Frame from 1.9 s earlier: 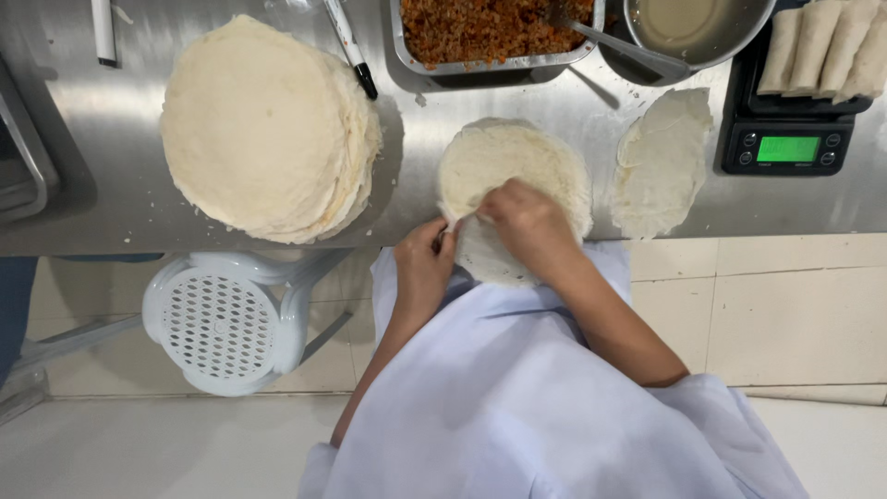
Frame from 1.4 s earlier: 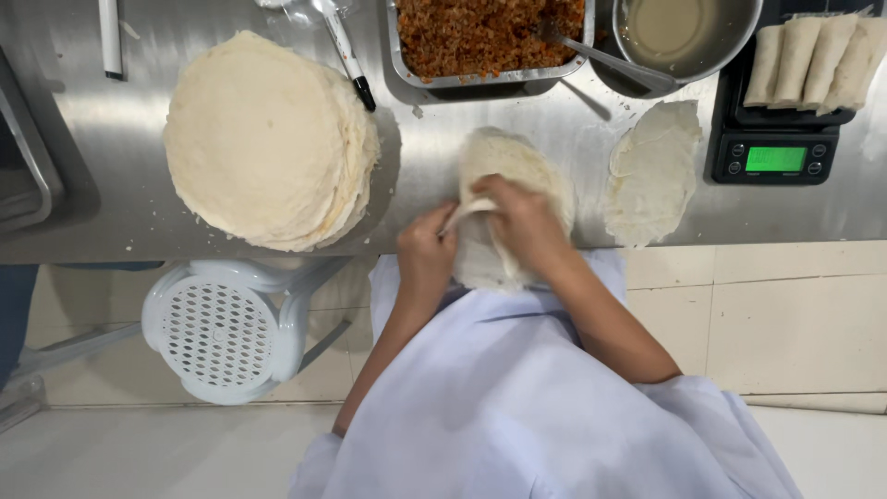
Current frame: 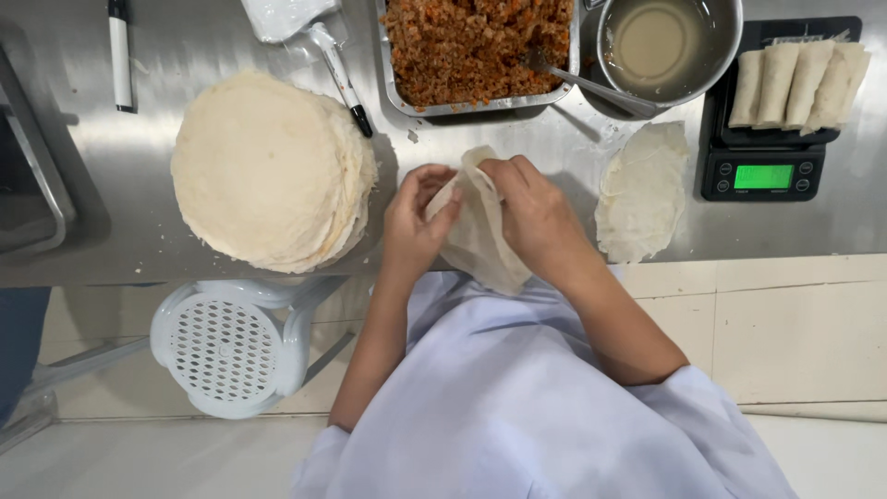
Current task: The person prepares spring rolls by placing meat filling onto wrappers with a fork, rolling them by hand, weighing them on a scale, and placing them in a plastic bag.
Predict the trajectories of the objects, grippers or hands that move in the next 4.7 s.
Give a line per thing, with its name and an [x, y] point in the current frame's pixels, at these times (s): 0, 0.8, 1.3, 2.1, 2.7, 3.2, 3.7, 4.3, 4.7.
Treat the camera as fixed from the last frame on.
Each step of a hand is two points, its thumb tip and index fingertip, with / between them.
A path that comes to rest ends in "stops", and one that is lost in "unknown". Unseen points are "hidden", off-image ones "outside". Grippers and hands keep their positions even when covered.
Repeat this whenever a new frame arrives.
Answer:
metal fork: [592, 86] [592, 86] [592, 86] [592, 86] [596, 54] [585, 77] [571, 67] [546, 215] [543, 226]
thin spring roll wrapper: [464, 229] [441, 222] [426, 216] [470, 206] [490, 189] stops
round pale spring roll wrapper: [488, 222] [493, 214] [517, 204] [272, 173] stops
left hand: [461, 193]/[447, 169] [457, 193]/[449, 186] [440, 193]/[433, 189] [446, 215]/[438, 193] [474, 282]/[467, 277] [519, 204]/[523, 192] [513, 274]/[497, 252] [493, 251]/[470, 239] [467, 241]/[453, 242]
right hand: [504, 184]/[483, 175] [515, 194]/[529, 199] [564, 173]/[563, 185] [339, 233]/[333, 233] [649, 51]/[625, 44] [635, 73]/[600, 75] [606, 80]/[588, 70] [595, 225]/[572, 221] [595, 237]/[575, 232]

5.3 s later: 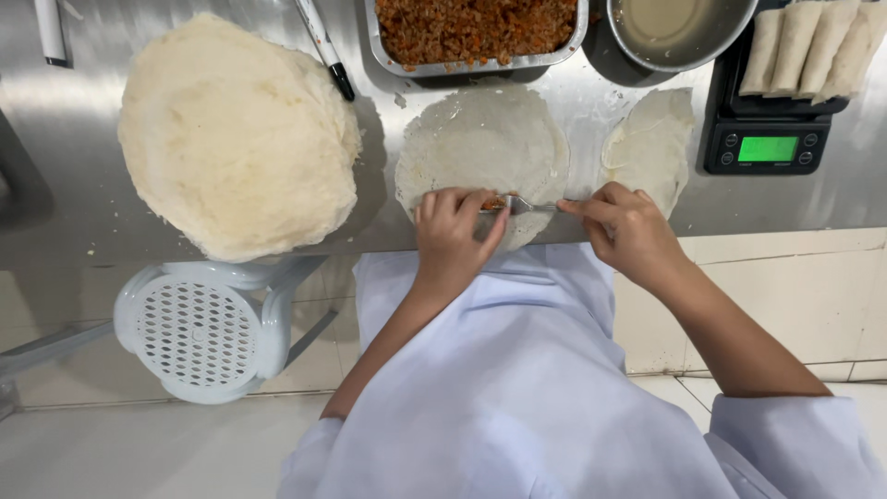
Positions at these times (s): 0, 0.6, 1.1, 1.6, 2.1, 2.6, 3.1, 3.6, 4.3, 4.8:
metal fork: [543, 208] [591, 150] [578, 58] stops
thin spring roll wrapper: [482, 166] [482, 166] [482, 145] [471, 130] [456, 130] [480, 157] [505, 141] [498, 141] [490, 122] [531, 142]
left hand: [500, 212]/[487, 203] [456, 243]/[459, 229] [458, 167]/[454, 165] [462, 179]/[464, 173] [444, 196]/[451, 181] [457, 212]/[452, 208] [487, 215]/[491, 204] [481, 176]/[477, 170] [476, 166]/[464, 148] [504, 155]/[516, 141]
right hand: [586, 217]/[564, 209] [650, 162]/[620, 145] [532, 117]/[534, 83] [499, 164]/[508, 160] [467, 187]/[467, 182] [487, 216]/[475, 205] [505, 203]/[492, 192] [496, 178]/[505, 169] [488, 160]/[477, 145] [551, 154]/[537, 129]

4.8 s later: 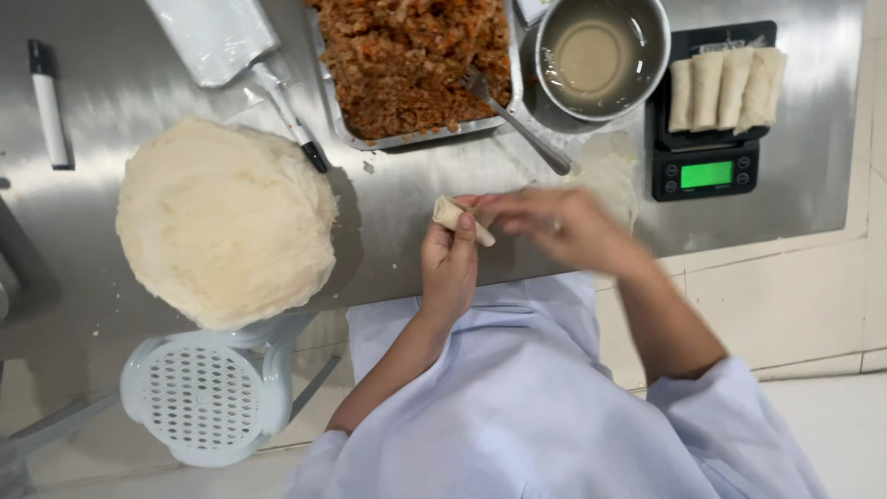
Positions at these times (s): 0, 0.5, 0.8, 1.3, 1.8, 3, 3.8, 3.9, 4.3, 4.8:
thin spring roll wrapper: [464, 222] [453, 225] [457, 226] [429, 232] [406, 235] [435, 265] [816, 92] [822, 82] [787, 82] [785, 81]
left hand: [464, 213]/[474, 198] [454, 213]/[465, 200] [453, 215]/[467, 197] [421, 218]/[431, 193] [406, 255]/[390, 238] [416, 263]/[416, 240] [407, 210]/[402, 194] [387, 214]/[382, 198] [340, 227]/[335, 214] [323, 237]/[314, 227]
right hand: [502, 211]/[486, 191] [586, 125]/[599, 108] [611, 138]/[605, 104] [471, 226]/[434, 214] [421, 255]/[411, 248] [443, 259]/[434, 239] [830, 120]/[820, 114] [835, 109]/[832, 99] [802, 93]/[816, 75] [796, 90]/[812, 67]

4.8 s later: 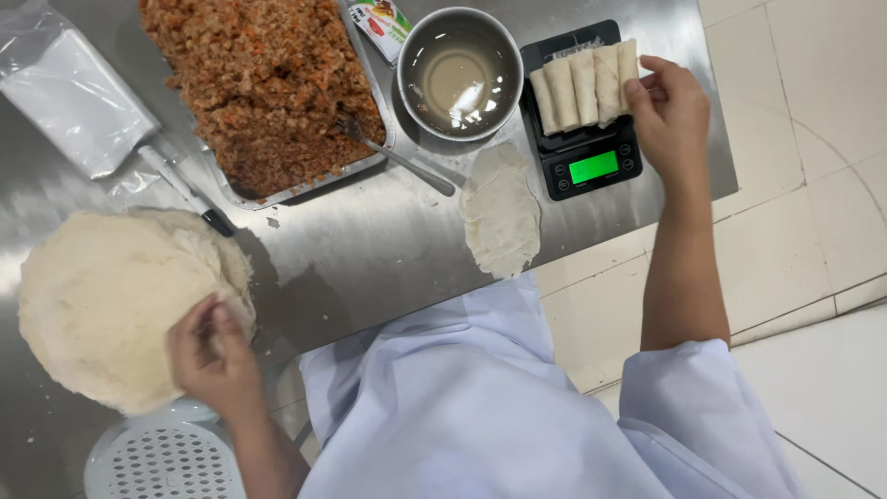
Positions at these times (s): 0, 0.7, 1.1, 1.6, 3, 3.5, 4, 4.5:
thin spring roll wrapper: [628, 73] [606, 91] [606, 91] hidden hidden hidden hidden hidden
round pale spring roll wrapper: [133, 309] [133, 309] [181, 315] [341, 268] [375, 253] [371, 254] [380, 250] [382, 248]
left hand: [219, 306]/[209, 298] [217, 306]/[178, 297] [126, 364]/[138, 341] [299, 353]/[306, 326] [350, 326]/[335, 308] [313, 315]/[304, 296] [330, 331]/[327, 306] [353, 319]/[344, 311]
right hand: [635, 81]/[645, 57] [458, 154]/[458, 135] [381, 252]/[380, 194] [346, 250]/[334, 219] [344, 325]/[337, 320] [358, 326]/[345, 321] [340, 311]/[339, 306] [347, 316]/[345, 316]

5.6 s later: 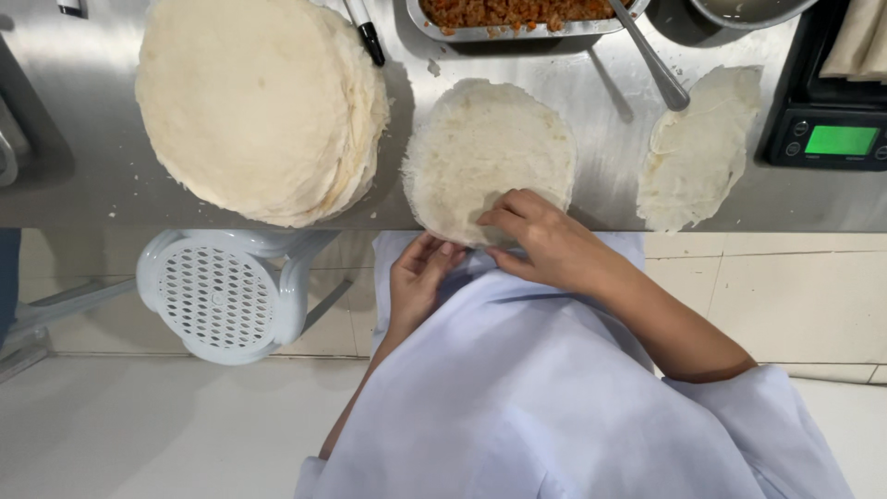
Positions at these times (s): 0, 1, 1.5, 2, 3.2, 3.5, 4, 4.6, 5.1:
round pale spring roll wrapper: [489, 164] [490, 167] [503, 169] [508, 169] [521, 196] [484, 163] [479, 177] [486, 177] [506, 187]
left hand: [450, 244]/[442, 220] [453, 234]/[430, 207] [447, 236]/[426, 211] [445, 225]/[447, 217] [521, 196]/[517, 173] [479, 202]/[466, 191] [470, 175]/[446, 146] [456, 151]/[453, 141] [460, 151]/[462, 145]
right hand: [488, 247]/[482, 223] [468, 229]/[469, 227] [473, 216]/[484, 220] [489, 199]/[483, 192] [538, 211]/[530, 199] [492, 217]/[480, 161] [483, 186]/[465, 118] [489, 176]/[485, 129] [523, 160]/[511, 143]

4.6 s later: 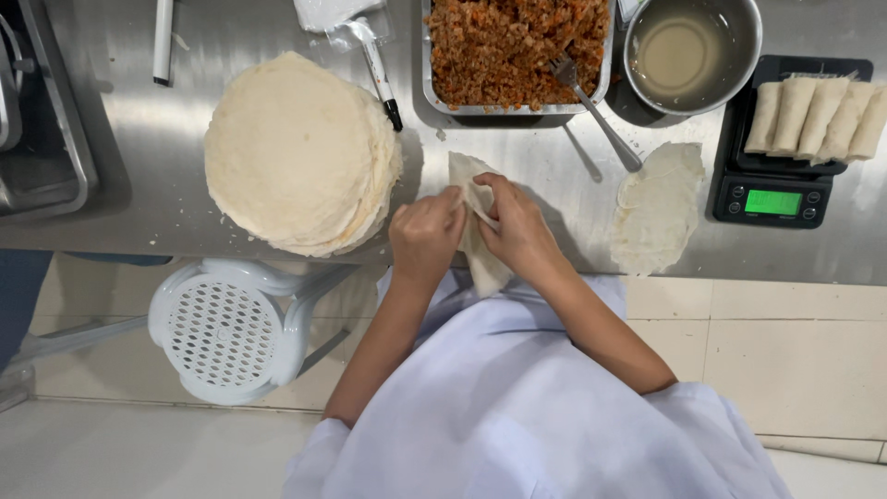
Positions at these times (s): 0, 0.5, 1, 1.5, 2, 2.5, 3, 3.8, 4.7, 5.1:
round pale spring roll wrapper: [481, 222] [496, 227] [499, 221] [501, 221] [504, 217] [499, 216] [507, 225] [510, 242] [519, 188] [555, 221]
round pale spring roll wrapper: hidden hidden hidden hidden hidden hidden hidden hidden [387, 174] [319, 156]
left hand: [456, 199]/[454, 190] [459, 197]/[461, 193] [458, 260]/[461, 263] [485, 245]/[466, 245] [468, 248]/[458, 227] [456, 234]/[456, 219] [477, 225]/[456, 199] [473, 211]/[466, 193] [353, 171]/[346, 156] [376, 194]/[311, 130]
right hand: [484, 222]/[481, 184] [510, 205]/[500, 191] [482, 239]/[481, 243] [475, 249]/[475, 221] [490, 253]/[476, 215] [482, 242]/[471, 212] [479, 223]/[484, 213] [495, 227]/[497, 197] [587, 185]/[581, 187] [563, 256]/[543, 231]

